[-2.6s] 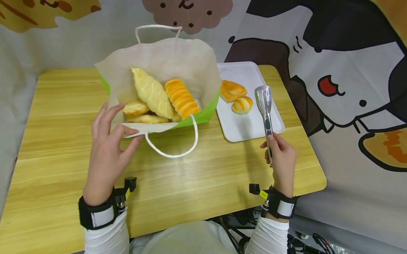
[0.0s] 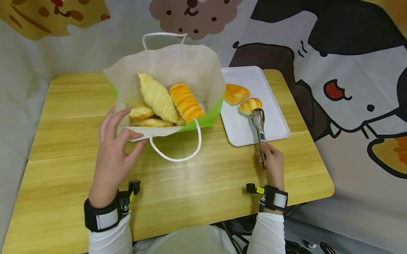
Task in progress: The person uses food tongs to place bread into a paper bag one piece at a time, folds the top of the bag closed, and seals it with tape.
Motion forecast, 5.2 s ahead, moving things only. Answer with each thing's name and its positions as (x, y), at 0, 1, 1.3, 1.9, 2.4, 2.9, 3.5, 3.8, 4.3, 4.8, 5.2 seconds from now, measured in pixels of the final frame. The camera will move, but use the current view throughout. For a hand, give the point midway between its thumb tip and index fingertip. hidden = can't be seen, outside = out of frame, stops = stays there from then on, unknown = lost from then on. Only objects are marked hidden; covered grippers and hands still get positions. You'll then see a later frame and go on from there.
metal food tongs: (261, 136) (288, 125) (292, 119) (253, 116) (231, 115) (228, 113) (222, 111) (223, 112) (230, 108) (262, 100) (275, 115)
small striped oval bread roll: (251, 107) (279, 79) (281, 63) (223, 63) (197, 79) (190, 81) (172, 116) stops
right hand: (264, 144) (290, 140) (293, 139) (265, 137) (248, 136) (247, 132) (242, 128) (242, 128) (247, 126) (272, 126) (277, 133)

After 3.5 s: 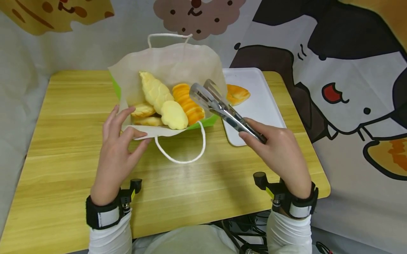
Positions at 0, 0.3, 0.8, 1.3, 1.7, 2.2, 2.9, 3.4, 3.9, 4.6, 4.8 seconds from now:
metal food tongs: (226, 111) (226, 111) (233, 108) (264, 100) (276, 115) (266, 127) (255, 131) (250, 125) (245, 119) stops
right hand: (244, 127) (245, 127) (249, 126) (274, 126) (278, 134) (269, 138) (259, 139) (254, 133) (250, 127) stops

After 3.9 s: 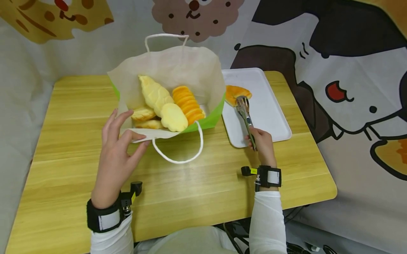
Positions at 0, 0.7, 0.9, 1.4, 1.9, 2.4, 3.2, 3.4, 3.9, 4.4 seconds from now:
metal food tongs: (246, 120) (246, 121) (247, 122) (253, 124) (261, 129) (270, 126) (284, 109) (261, 108) (229, 107) (225, 107)
triangular golden pastry: (237, 95) (237, 94) (238, 94) (241, 97) (247, 98) (255, 90) (258, 47) (227, 49) (190, 61) (192, 64)
right hand: (252, 128) (250, 128) (252, 129) (257, 133) (265, 136) (274, 136) (285, 132) (268, 132) (239, 132) (233, 126)

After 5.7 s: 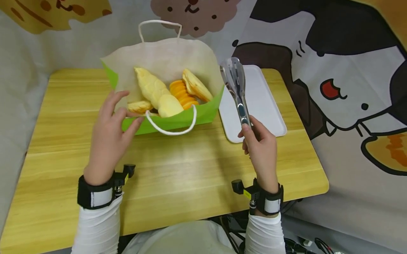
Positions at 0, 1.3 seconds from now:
metal food tongs: (239, 99) (218, 141)
green paper bag: (164, 87) (171, 81)
left hand: (138, 118) (144, 78)
right hand: (246, 120) (227, 152)

